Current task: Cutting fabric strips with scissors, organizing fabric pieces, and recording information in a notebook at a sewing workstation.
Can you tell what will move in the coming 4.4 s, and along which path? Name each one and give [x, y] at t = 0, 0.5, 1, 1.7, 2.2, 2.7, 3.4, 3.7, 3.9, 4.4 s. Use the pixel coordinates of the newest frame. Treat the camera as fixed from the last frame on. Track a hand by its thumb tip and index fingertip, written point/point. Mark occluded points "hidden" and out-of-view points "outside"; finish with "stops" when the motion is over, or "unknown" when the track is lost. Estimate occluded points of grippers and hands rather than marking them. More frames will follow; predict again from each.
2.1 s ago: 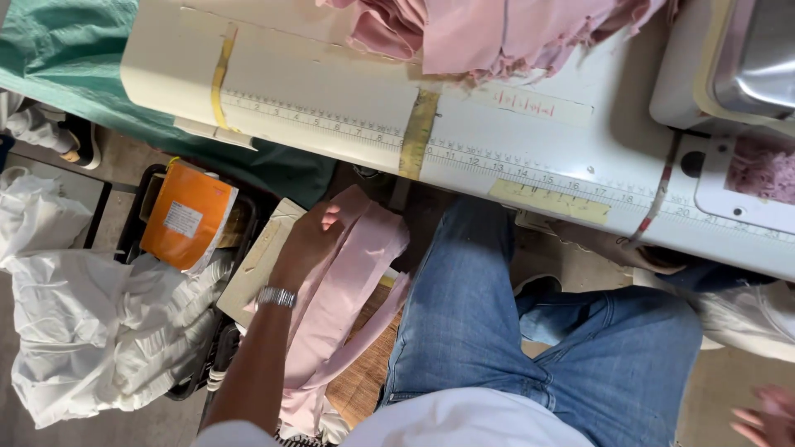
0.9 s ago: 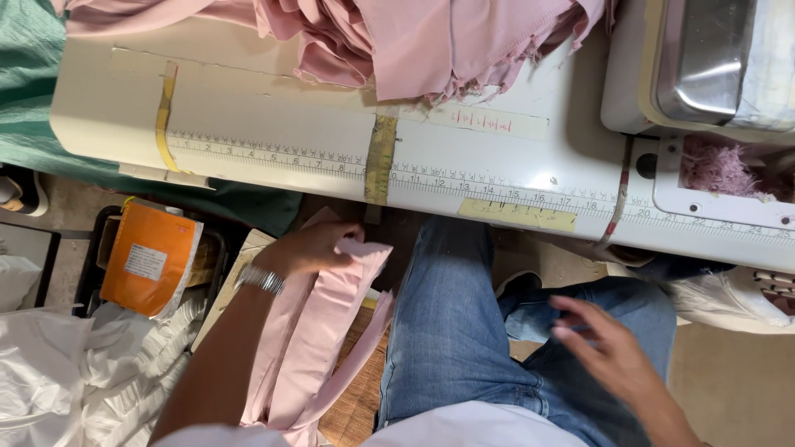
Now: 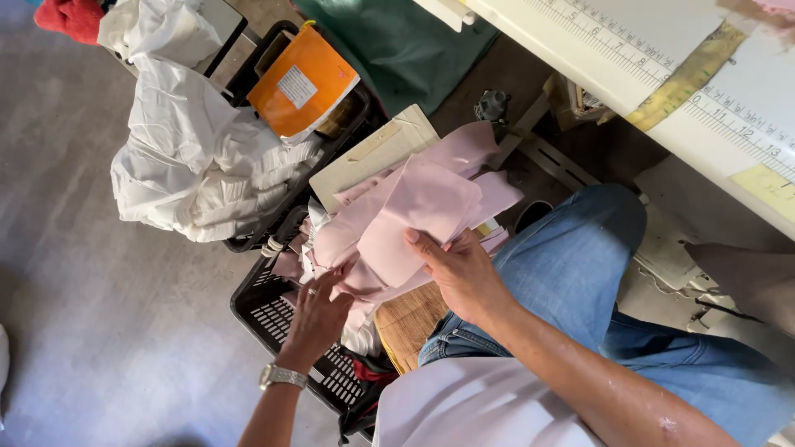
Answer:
stack of pink fabric strips: [404, 230] [388, 251] outside outside [783, 396] [765, 407] [748, 419] [743, 413] [737, 411] [736, 416]
left hand: [349, 310]/[351, 301] [377, 354]/[378, 348] [406, 301]/[405, 281] outside outside outside outside outside outside outside
right hand: [407, 242]/[401, 232] [408, 243]/[398, 218] outside outside [794, 418]/outside [775, 410]/[768, 391] [768, 438]/[783, 408] [740, 425]/[761, 396] [743, 420]/[761, 390] [752, 420]/[754, 392]

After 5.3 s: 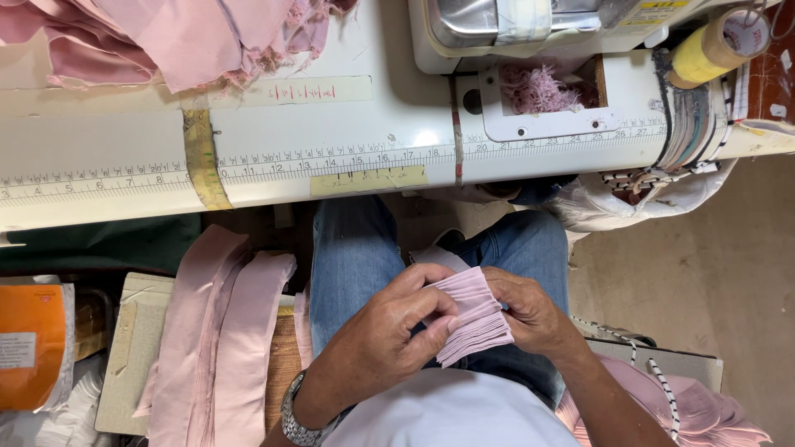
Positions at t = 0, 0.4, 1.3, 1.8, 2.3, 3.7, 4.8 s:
stack of pink fabric strips: [473, 315] [472, 310] [466, 306] [463, 297] [462, 297] [455, 303] [448, 288]
left hand: [451, 321]/[455, 318] [447, 323]/[465, 314] [456, 343]/[461, 319] [454, 340]/[455, 310] [454, 336]/[453, 311] [430, 310]/[448, 293] [444, 311]/[443, 259]
right hand: [479, 312]/[463, 299] [477, 310]/[459, 291] [476, 309]/[460, 292] [471, 306]/[456, 290] [469, 307]/[455, 290] [462, 304]/[448, 289] [460, 301]/[449, 279]

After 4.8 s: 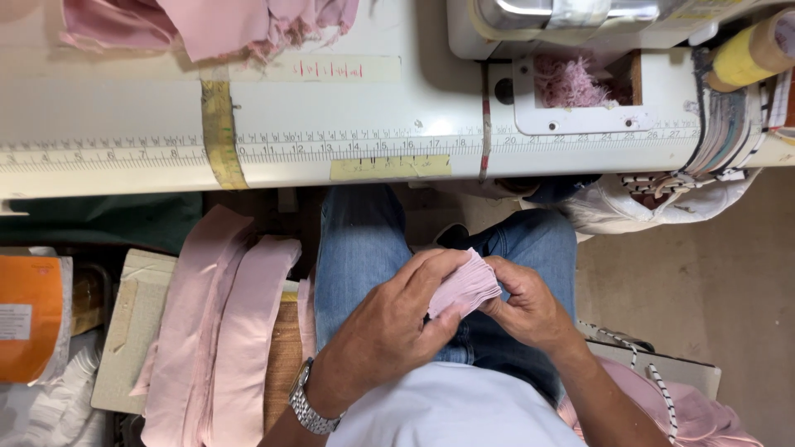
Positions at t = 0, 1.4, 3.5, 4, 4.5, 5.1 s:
stack of pink fabric strips: [466, 286] outside [307, 112] [207, 98] [197, 100] [175, 104]
black-handled scissors: hidden outside outside outside [765, 266] [412, 250]
right hand: [475, 299]/[463, 276] [549, 217]/[542, 170] outside unknown

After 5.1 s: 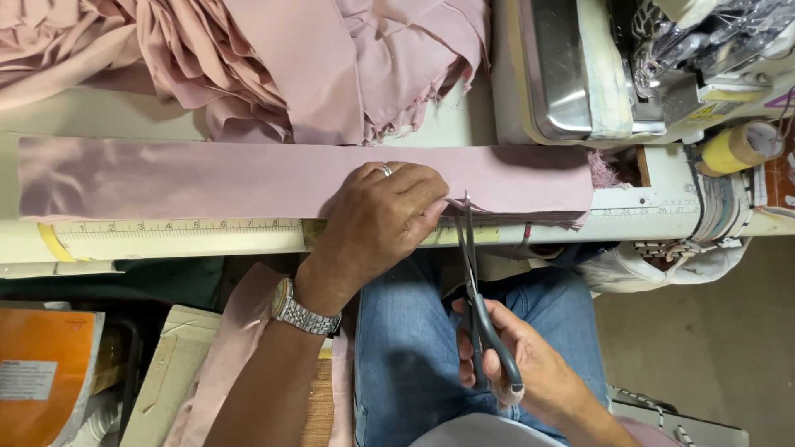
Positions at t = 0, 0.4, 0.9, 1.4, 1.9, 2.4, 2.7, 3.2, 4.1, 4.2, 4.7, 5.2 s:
black-handled scissors: [475, 298] [459, 260] [457, 255] [459, 230] [459, 213] [460, 208] [462, 212] [498, 295] [468, 298] [463, 280] [458, 257] [460, 235]
left hand: [442, 205]/[443, 195] [435, 209]/[445, 208] [431, 216]/[439, 213] [434, 220]/[443, 212] [436, 221]/[443, 215] [440, 224]/[445, 215] [442, 219]/[445, 211] [440, 227]/[446, 211] [445, 209]/[442, 206] [443, 216]/[443, 203] [441, 209]/[439, 210] [435, 219]/[439, 213]
right hand: [488, 359]/[453, 309] [455, 307]/[434, 265] [460, 297]/[432, 275] [467, 267]/[437, 269] [471, 243]/[450, 264] [476, 232]/[455, 258] [462, 235]/[449, 246] [502, 359]/[473, 308] [474, 350]/[447, 309] [469, 331]/[443, 295] [449, 293]/[439, 283] [458, 270]/[440, 269]

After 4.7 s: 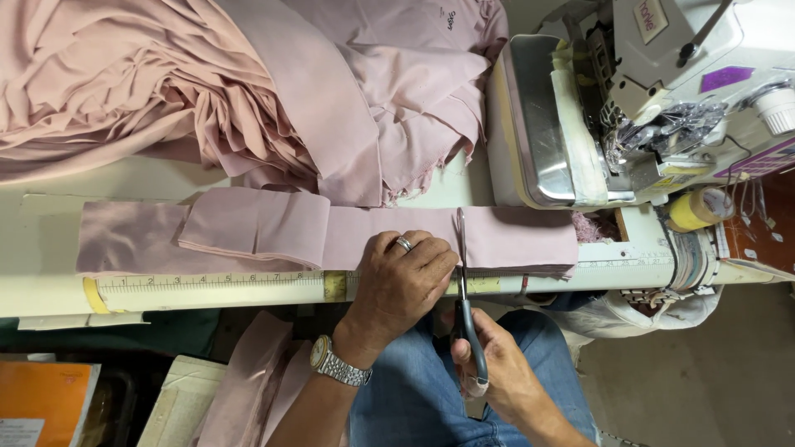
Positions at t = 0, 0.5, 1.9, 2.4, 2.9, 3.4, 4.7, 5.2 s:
black-handled scissors: [463, 304] [465, 284] [469, 260] [516, 345] [485, 380] [463, 317] [462, 273] [464, 267]
left hand: [449, 261]/[447, 262] [444, 270]/[447, 264] [448, 268]/[452, 259] [292, 265]/[285, 247] [445, 264]/[442, 264] [447, 267]/[445, 261] [444, 274]/[450, 266] [446, 274]/[451, 268]
right hand: [457, 339]/[445, 329] [466, 317]/[447, 316] [477, 289]/[455, 289] [526, 406]/[490, 346] [495, 435]/[466, 388] [468, 364]/[448, 344] [471, 285]/[474, 308] [476, 287]/[459, 295]

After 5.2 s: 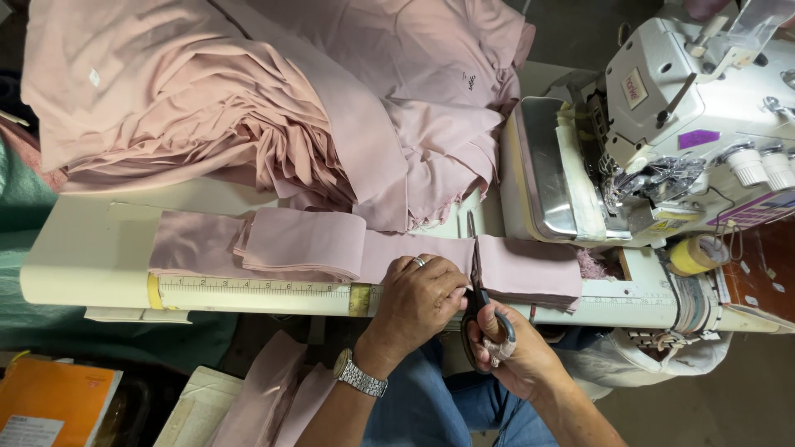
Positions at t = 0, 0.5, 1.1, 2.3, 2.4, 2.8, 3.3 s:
black-handled scissors: [477, 289] [489, 287] [501, 385] [475, 331] [472, 324] [471, 309] [478, 307]
left hand: [461, 293]/[466, 287] [461, 292]/[464, 288] [422, 293]/[425, 282] [459, 289]/[463, 287] [460, 292]/[465, 287] [460, 298]/[468, 291] [453, 303]/[464, 296]
right hand: [488, 307]/[472, 316] [498, 301]/[469, 300] [510, 435]/[483, 401] [466, 352]/[458, 356] [479, 346]/[453, 345] [478, 337]/[458, 343] [494, 323]/[468, 336]

